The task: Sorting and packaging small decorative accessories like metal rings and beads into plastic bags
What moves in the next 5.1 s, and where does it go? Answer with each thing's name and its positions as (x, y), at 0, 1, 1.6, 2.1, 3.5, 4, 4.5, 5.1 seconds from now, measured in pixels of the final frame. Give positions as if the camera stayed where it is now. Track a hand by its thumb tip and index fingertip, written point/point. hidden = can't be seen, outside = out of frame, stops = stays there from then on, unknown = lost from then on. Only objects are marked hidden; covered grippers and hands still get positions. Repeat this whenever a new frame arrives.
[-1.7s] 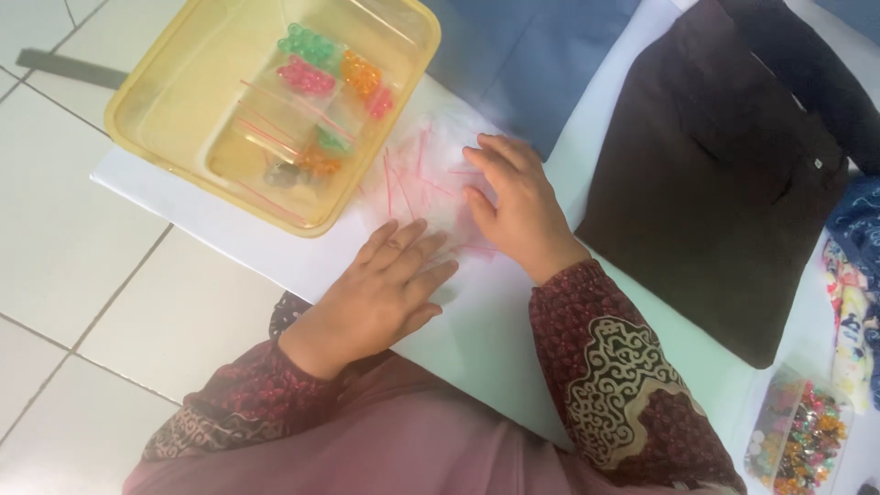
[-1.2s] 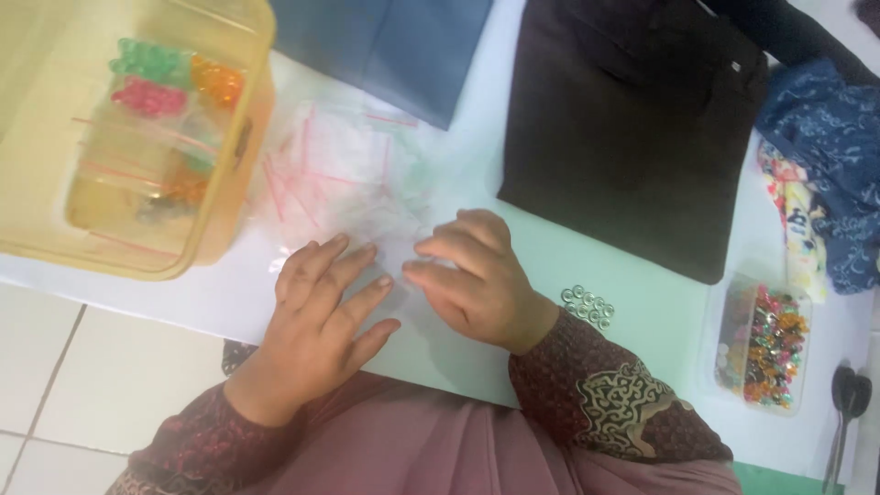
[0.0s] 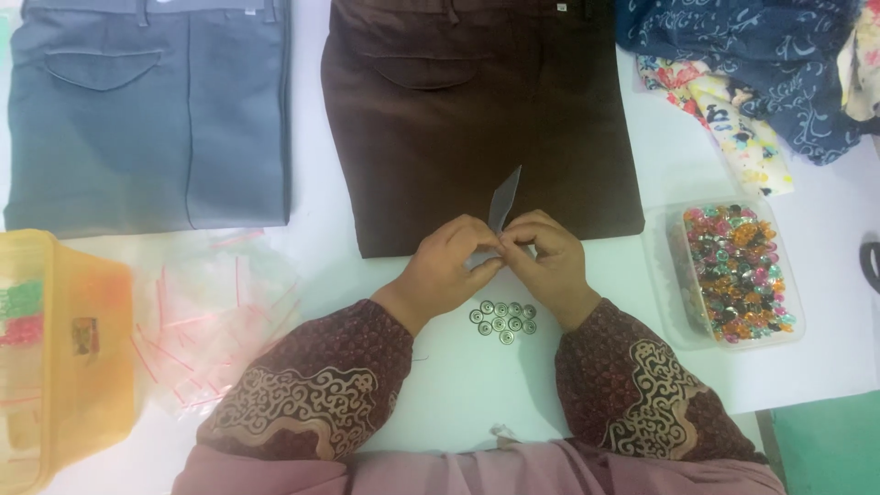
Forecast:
small clear zip bag with red seal: (502, 209) (521, 215) (516, 215) (500, 200) (502, 234) (499, 248) (469, 276) (470, 275)
round silver metal button: (528, 311) (528, 311) (528, 311) (528, 311) (528, 311) (528, 311) (532, 310) (532, 290)
left hand: (501, 253)/(499, 244) (495, 245)/(497, 240) (483, 239)/(496, 221) (489, 248)/(510, 232) (509, 272)/(531, 219) (507, 268)/(514, 232) (487, 290)/(491, 246) (488, 292)/(495, 244)
right hand: (503, 241)/(500, 241) (492, 250)/(493, 249) (511, 242)/(507, 241) (499, 240)/(499, 242) (518, 242)/(522, 243) (515, 242)/(519, 246) (543, 302)/(539, 294) (539, 286)/(540, 289)

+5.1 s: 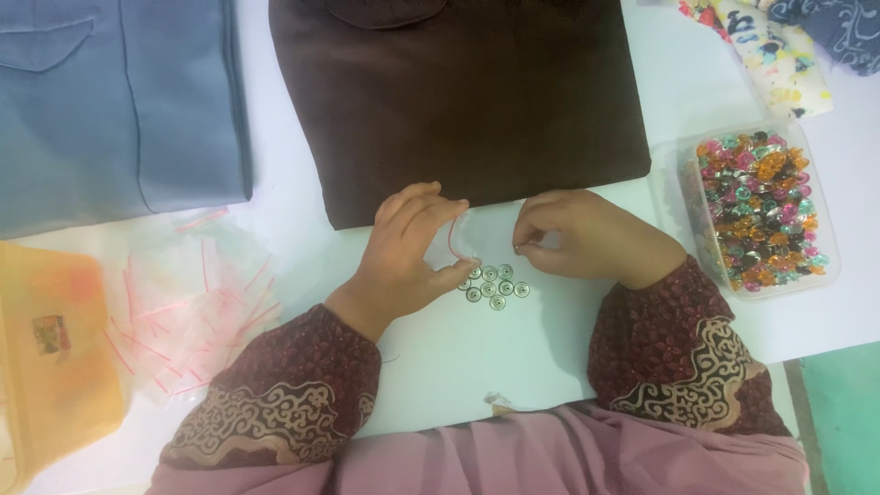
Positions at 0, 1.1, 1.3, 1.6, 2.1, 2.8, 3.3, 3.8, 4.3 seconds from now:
small clear zip bag with red seal: (444, 241) (440, 232) (445, 238) (458, 252) (445, 240) (422, 215) (437, 226) (466, 256) (430, 207)
round silver metal button: (505, 271) (504, 273) (497, 251) hidden hidden hidden hidden hidden hidden
round silver metal button: (506, 287) (506, 287) (506, 287) (506, 287) (506, 287) (506, 287) (507, 287) (488, 257) hidden
left hand: (468, 257)/(467, 204) (468, 249)/(454, 193) (467, 256)/(457, 197) (478, 274)/(478, 217) (470, 249)/(453, 200) (456, 237)/(432, 178) (466, 243)/(442, 184) (485, 277)/(483, 222) (455, 228)/(429, 172)
right hand: (522, 247)/(524, 250) (515, 271)/(511, 277) (502, 254)/(494, 249) (486, 251)/(480, 236) (491, 279)/(488, 269) (504, 251)/(500, 246) (506, 284)/(515, 284) (502, 254)/(495, 250) (529, 292)/(534, 289)

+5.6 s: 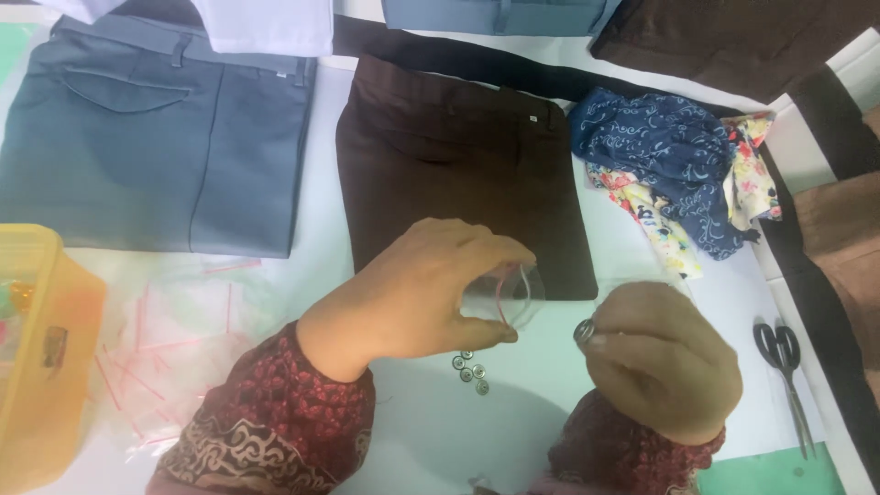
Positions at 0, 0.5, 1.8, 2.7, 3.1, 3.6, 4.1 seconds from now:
small clear zip bag with red seal: (502, 296) (526, 291) (517, 295) (446, 246) (458, 256) (504, 303) (457, 331)
round silver metal button: (466, 353) hidden (565, 308) hidden hidden hidden hidden
round silver metal button: (459, 362) (459, 362) (459, 362) (461, 359) (494, 353) (570, 338) hidden
left hand: (512, 339)/(529, 272) (538, 336)/(553, 265) (516, 339)/(541, 276) (460, 291)/(462, 214) (475, 298)/(474, 217) (506, 350)/(531, 280) (465, 398)/(495, 278)
right hand: (583, 334)/(595, 341) (581, 315)/(581, 332) (575, 311)/(575, 320) (467, 362)/(482, 362) (482, 356)/(482, 363) (569, 335)/(581, 352) (492, 367)/(484, 338)

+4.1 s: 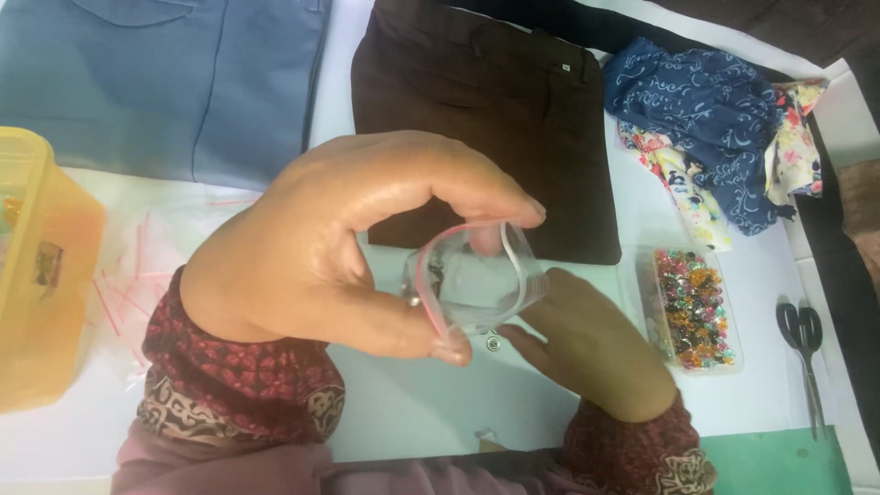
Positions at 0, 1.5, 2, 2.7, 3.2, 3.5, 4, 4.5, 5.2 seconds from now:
small clear zip bag with red seal: (470, 276) (503, 181) (510, 211) (520, 269) (524, 234) (510, 223) (514, 272) (498, 251) (469, 248)
round silver metal button: (495, 328) (495, 328) (500, 329) (550, 263) hidden hidden hidden hidden hidden
round silver metal button: (492, 344) (492, 344) (492, 344) (492, 344) (498, 344) (503, 337) (540, 262) hidden hidden
left hand: (475, 353)/(519, 214) (508, 216)/(529, 156) (509, 253)/(540, 184) (517, 291)/(536, 252) (517, 277)/(558, 207) (509, 256)/(539, 204) (515, 297)/(534, 262) (522, 272)/(502, 223) (444, 272)/(445, 266)
right hand: (501, 330)/(494, 299) (535, 275)/(533, 267) (504, 328)/(505, 339) (561, 264)/(554, 268) (501, 349)/(498, 352) (506, 339)/(516, 350) (547, 274)/(548, 270) (487, 272)/(502, 263) (474, 266)/(483, 256)

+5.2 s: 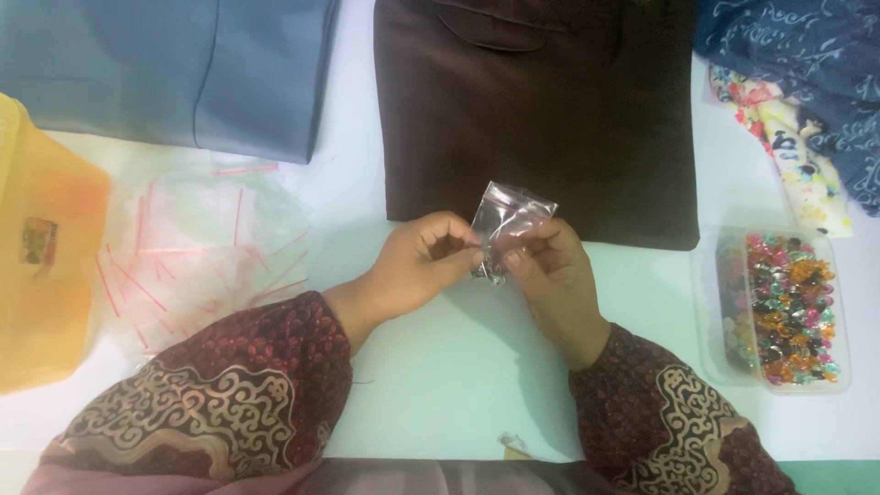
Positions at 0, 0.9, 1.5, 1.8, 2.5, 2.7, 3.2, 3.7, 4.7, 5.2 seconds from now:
small clear zip bag with red seal: (506, 228) (507, 226) (497, 242) (495, 245) (501, 248) (497, 246) (491, 252) (496, 256) (490, 274) (487, 275)
right hand: (510, 251)/(522, 239) (501, 271)/(523, 233) (495, 266)/(504, 249) (501, 258)/(509, 254) (507, 256)/(516, 250) (506, 261)/(512, 255) (501, 269)/(501, 261) (502, 267)/(500, 261) (501, 273)/(501, 268) (507, 268)/(502, 259)

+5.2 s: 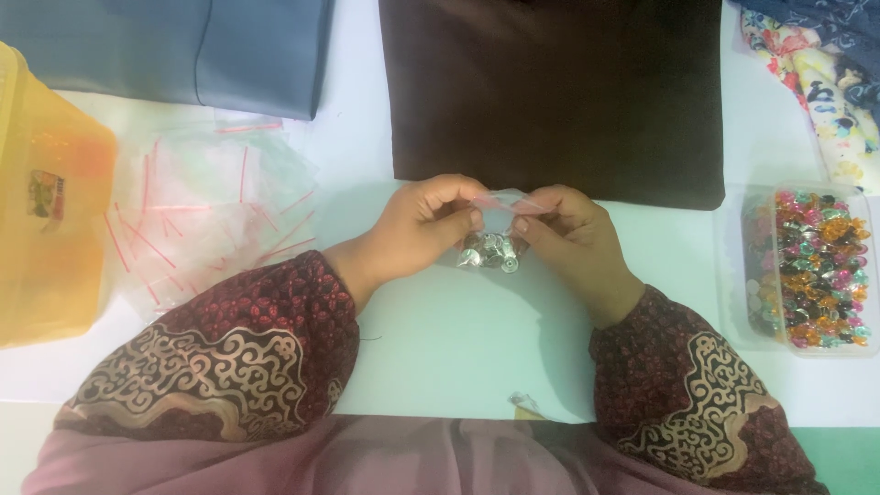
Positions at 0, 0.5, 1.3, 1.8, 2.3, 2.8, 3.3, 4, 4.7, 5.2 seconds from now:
small clear zip bag with red seal: (496, 230) (493, 229) (499, 229) (498, 228) (494, 225) (496, 213) (487, 209) (499, 229) (484, 232) (483, 238)
left hand: (479, 217)/(494, 208) (484, 215)/(491, 206) (481, 203)/(487, 214) (480, 198)/(479, 217) (478, 196)/(486, 196) (476, 218)/(484, 209) (455, 200)/(464, 158) (488, 236)/(484, 238) (461, 257)/(473, 245) (468, 291)/(475, 272)
right hand: (517, 225)/(512, 215) (518, 220)/(515, 213) (532, 211)/(536, 209) (532, 214)/(531, 216) (531, 213)/(529, 209) (499, 238)/(507, 193) (521, 210)/(551, 156) (497, 249)/(497, 235) (510, 263)/(502, 240) (497, 271)/(495, 262)

